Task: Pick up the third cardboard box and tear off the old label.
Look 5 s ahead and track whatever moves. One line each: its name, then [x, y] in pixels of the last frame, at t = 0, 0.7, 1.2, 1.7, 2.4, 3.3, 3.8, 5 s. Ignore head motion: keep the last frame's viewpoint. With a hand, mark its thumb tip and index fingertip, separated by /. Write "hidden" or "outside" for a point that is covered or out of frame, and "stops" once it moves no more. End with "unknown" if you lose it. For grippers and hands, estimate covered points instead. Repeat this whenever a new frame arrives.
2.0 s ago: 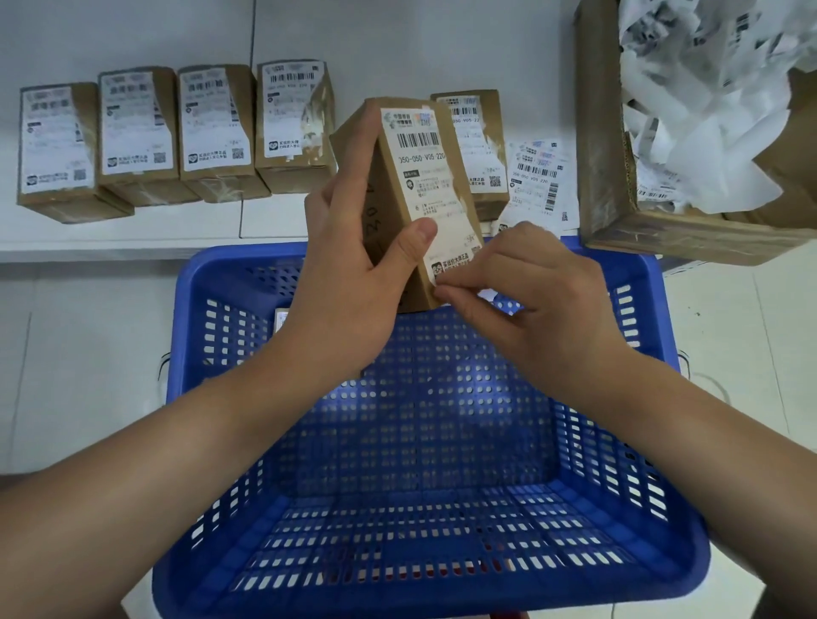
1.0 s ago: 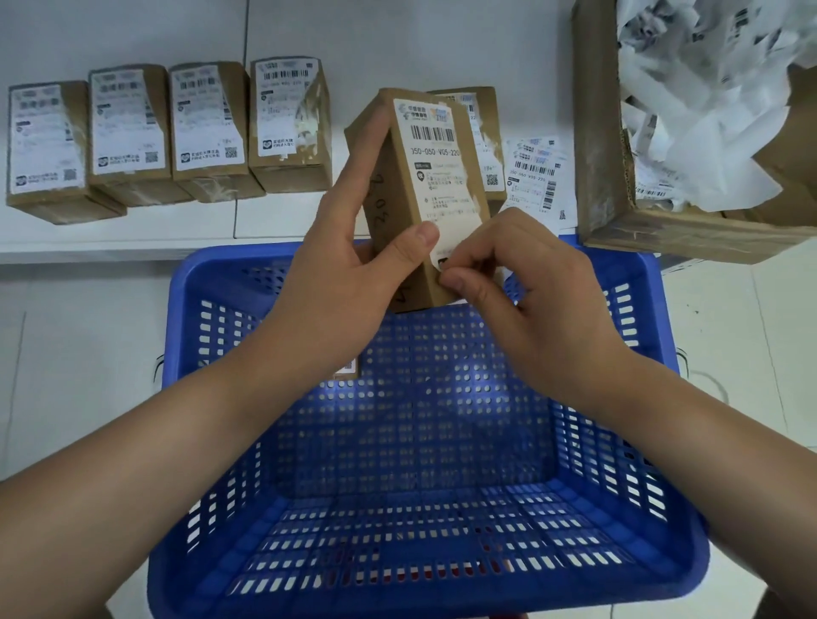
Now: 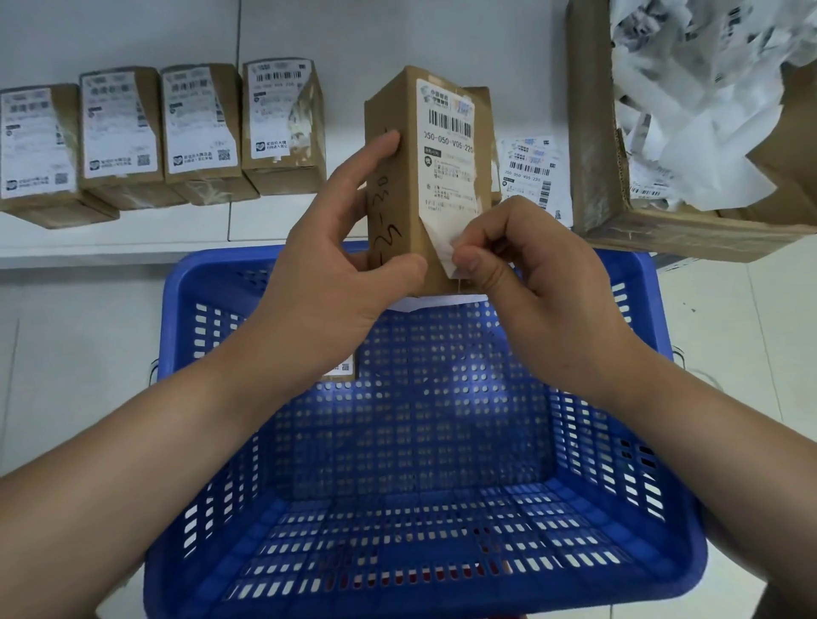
small brown cardboard box with handwritten numbers: [425, 182] [445, 196] [430, 201] [446, 218] [435, 244] [433, 265] [430, 266] [437, 270]
worn white shipping label: [447, 168] [474, 190] [460, 199] [478, 209] [462, 225] [460, 248] [459, 247] [467, 271]
left hand: [414, 264]/[392, 135] [440, 287]/[432, 163] [431, 292]/[421, 170] [449, 307]/[445, 184] [444, 257]/[389, 126] [462, 298]/[421, 167] [459, 299]/[420, 173] [459, 308]/[421, 186]
right hand: [466, 251]/[464, 256] [458, 259]/[464, 256] [464, 245]/[463, 238] [461, 256]/[472, 259] [461, 277]/[472, 276] [454, 272]/[463, 272] [457, 255]/[458, 255] [476, 234]/[480, 245]

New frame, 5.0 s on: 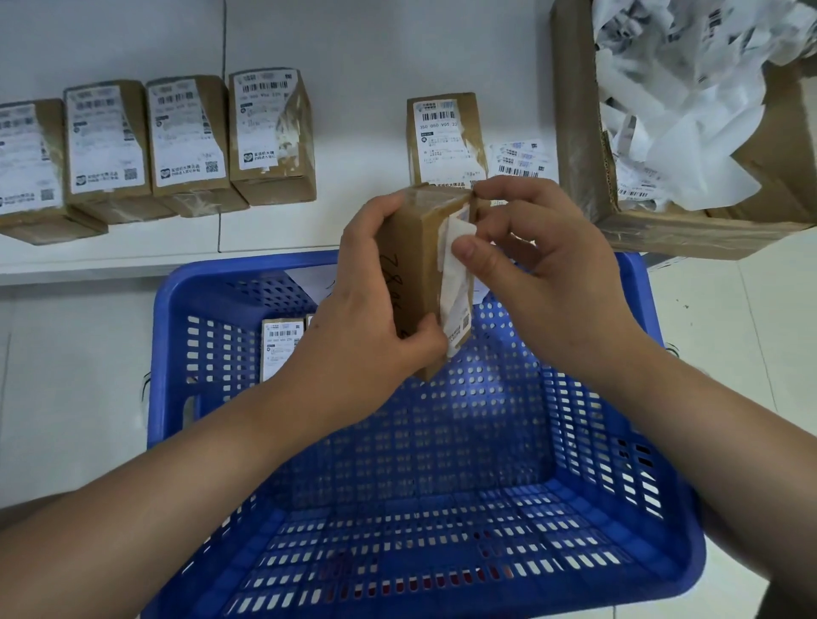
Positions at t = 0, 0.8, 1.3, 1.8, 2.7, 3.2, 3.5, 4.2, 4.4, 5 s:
small brown cardboard box with handwritten numbers: [425, 278] [439, 279] [442, 269] [443, 282] [440, 272] [447, 269] [440, 257] [427, 262] [425, 256] [418, 245]
worn white shipping label: [456, 278] [458, 282] [468, 267] [462, 266] [466, 268] [493, 266] [484, 246] [462, 238] [470, 233] [468, 230]
left hand: [449, 316]/[406, 196] [434, 289]/[404, 175] [422, 278]/[407, 169] [430, 284]/[405, 181] [434, 288]/[417, 175] [418, 283]/[412, 170] [407, 263]/[389, 164] [405, 264]/[379, 174] [396, 260]/[381, 164] [414, 241]/[333, 159]
right hand: [463, 242]/[468, 252] [458, 266]/[465, 273] [473, 246]/[468, 255] [456, 311]/[461, 288] [467, 281]/[465, 235] [498, 242]/[513, 237] [510, 237]/[509, 191] [479, 265]/[486, 271] [487, 259]/[493, 267] [483, 248]/[490, 253]

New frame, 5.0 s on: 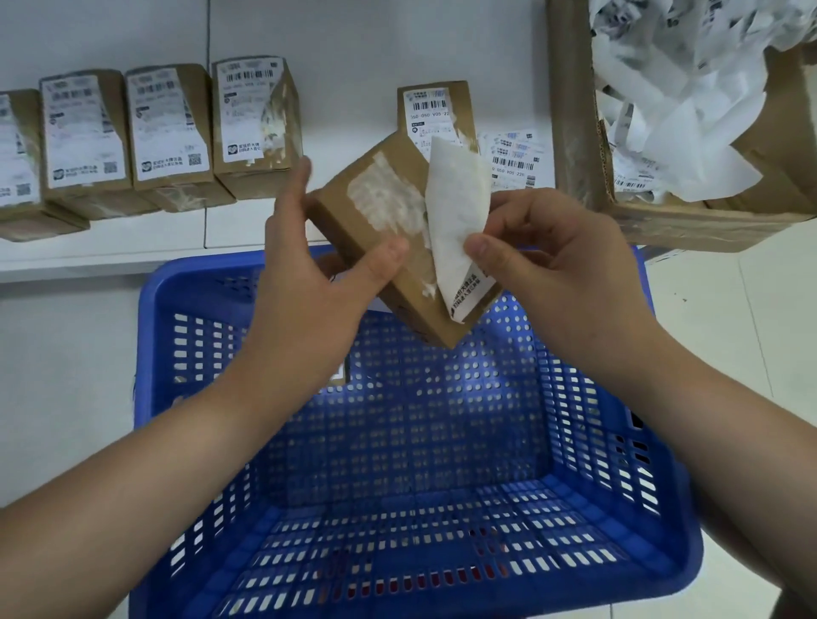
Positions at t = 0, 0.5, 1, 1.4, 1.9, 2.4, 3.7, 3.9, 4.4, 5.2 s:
small brown cardboard box with handwritten numbers: [406, 239] [387, 233] [380, 237] [375, 234] [383, 236] [392, 217] [414, 246] [418, 251] [399, 237] [394, 235]
worn white shipping label: [458, 223] [437, 220] [430, 246] [427, 241] [434, 238] [456, 224] [456, 295] [462, 297] [451, 273] [457, 264]
left hand: [400, 235]/[316, 149] [405, 260]/[314, 147] [401, 264]/[316, 154] [401, 257]/[307, 147] [418, 262]/[320, 159] [414, 262]/[336, 146] [442, 288]/[379, 166] [434, 294]/[386, 171] [400, 267]/[346, 151] [400, 258]/[347, 127]
right hand: [474, 241]/[482, 247] [462, 229]/[438, 248] [431, 276]/[438, 233] [443, 257]/[440, 220] [433, 252]/[435, 264] [470, 242]/[476, 251] [452, 275]/[454, 263] [452, 281]/[467, 250] [455, 264]/[472, 224] [457, 269]/[463, 258]

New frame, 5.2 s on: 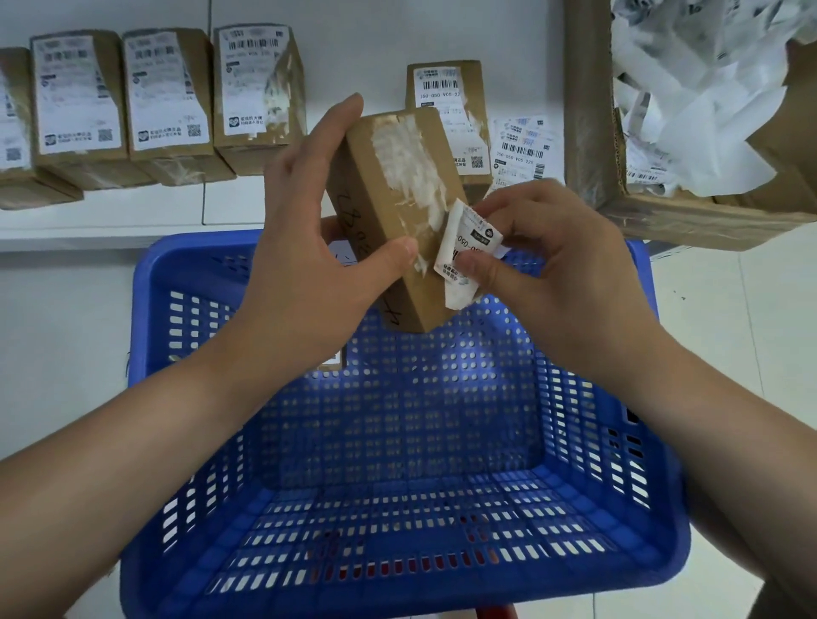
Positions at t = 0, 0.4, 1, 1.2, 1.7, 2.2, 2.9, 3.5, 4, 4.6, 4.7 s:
small brown cardboard box with handwritten numbers: [402, 217] [394, 224] [402, 225] [404, 222] [398, 215] [400, 202] [393, 214] [414, 231] [400, 215] [414, 256] [422, 266]
worn white shipping label: [465, 250] [452, 255] [447, 251] [449, 255] [461, 246] [453, 248] [462, 252] [474, 282] [481, 305] [692, 157] [673, 147]
left hand: [407, 241]/[358, 101] [398, 241]/[344, 110] [408, 246]/[355, 121] [409, 249]/[364, 121] [400, 244]/[350, 120] [408, 252]/[360, 130] [409, 241]/[342, 143] [427, 265]/[376, 159] [406, 238]/[332, 124] [431, 282]/[359, 165] [445, 285]/[373, 173]
right hand: [464, 256]/[471, 245] [475, 258]/[480, 220] [447, 265]/[464, 255] [460, 261]/[471, 269] [484, 245]/[473, 237] [447, 267]/[459, 243] [475, 259]/[473, 260] [491, 291]/[494, 299] [506, 307]/[507, 325] [705, 161]/[697, 158] [684, 156]/[675, 154]

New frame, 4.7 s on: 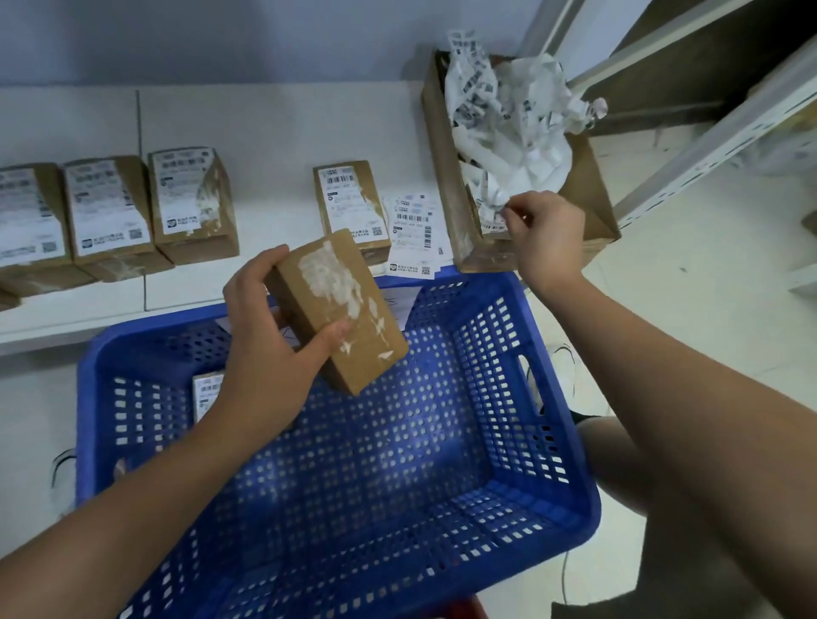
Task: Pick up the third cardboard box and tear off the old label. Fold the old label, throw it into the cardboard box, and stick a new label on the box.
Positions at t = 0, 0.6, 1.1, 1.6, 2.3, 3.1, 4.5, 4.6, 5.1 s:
small brown cardboard box with handwritten numbers: [337, 310] [340, 318] [321, 335] [279, 250] [288, 224] stops
worn white shipping label: [500, 207] [480, 204] hidden hidden hidden hidden hidden hidden hidden
fresh white shipping label with backing paper: [412, 241] [412, 241] [412, 241] [412, 241] [412, 241] [417, 235] [421, 277] [427, 281] [381, 304]
left hand: [354, 320]/[290, 250] [339, 323]/[285, 249] [307, 330]/[220, 232] [246, 229]/[222, 185] [267, 211]/[259, 194] [428, 285]/[428, 257] [424, 314]/[423, 309] [411, 311]/[411, 301] [329, 354]/[343, 351]
right hand: [508, 212]/[503, 211] [509, 219]/[494, 241] [479, 275]/[460, 251] [416, 322]/[401, 294] [427, 310]/[413, 294] [447, 312]/[438, 308] [435, 297]/[427, 299] [444, 294]/[437, 295] [408, 332]/[401, 327]

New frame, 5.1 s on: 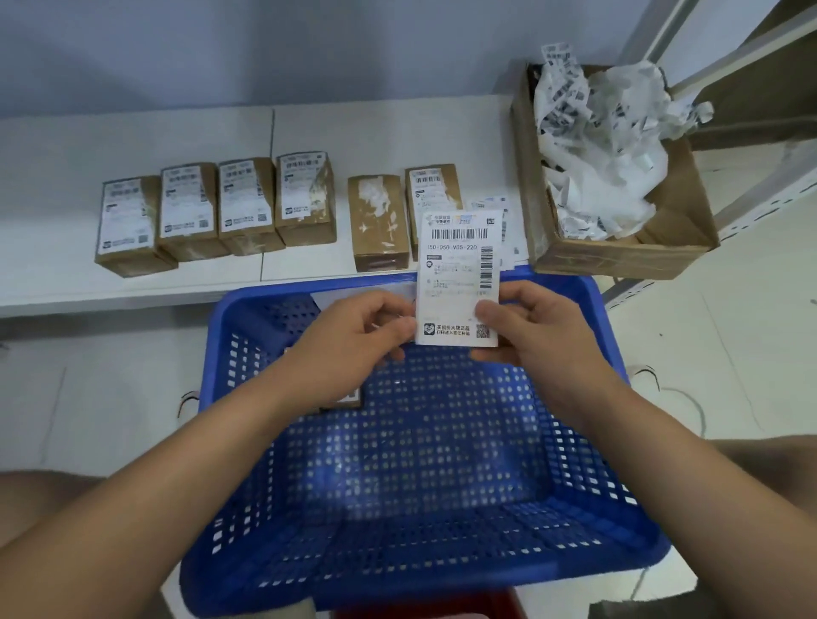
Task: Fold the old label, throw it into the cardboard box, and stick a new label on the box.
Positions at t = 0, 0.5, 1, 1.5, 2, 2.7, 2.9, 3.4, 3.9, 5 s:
fresh white shipping label with backing paper: [458, 278] [435, 250] [429, 226] [427, 235] [393, 273] [409, 265] [410, 268] [418, 276] [425, 258] [431, 285]
left hand: [409, 316]/[421, 317] [406, 283]/[406, 297] [398, 279]/[408, 286] [405, 298]/[410, 304] [419, 298]/[421, 308] [414, 293]/[416, 297] [410, 286]/[413, 292] [419, 289]/[420, 295] [404, 273]/[403, 283] [409, 298]/[413, 274]
right hand: [481, 305]/[474, 301] [450, 298]/[474, 261] [455, 276]/[452, 265] [451, 282]/[447, 272] [431, 293]/[435, 283] [444, 289]/[444, 291] [445, 286]/[445, 288] [439, 293]/[439, 296] [477, 274]/[478, 279] [465, 293]/[465, 294]

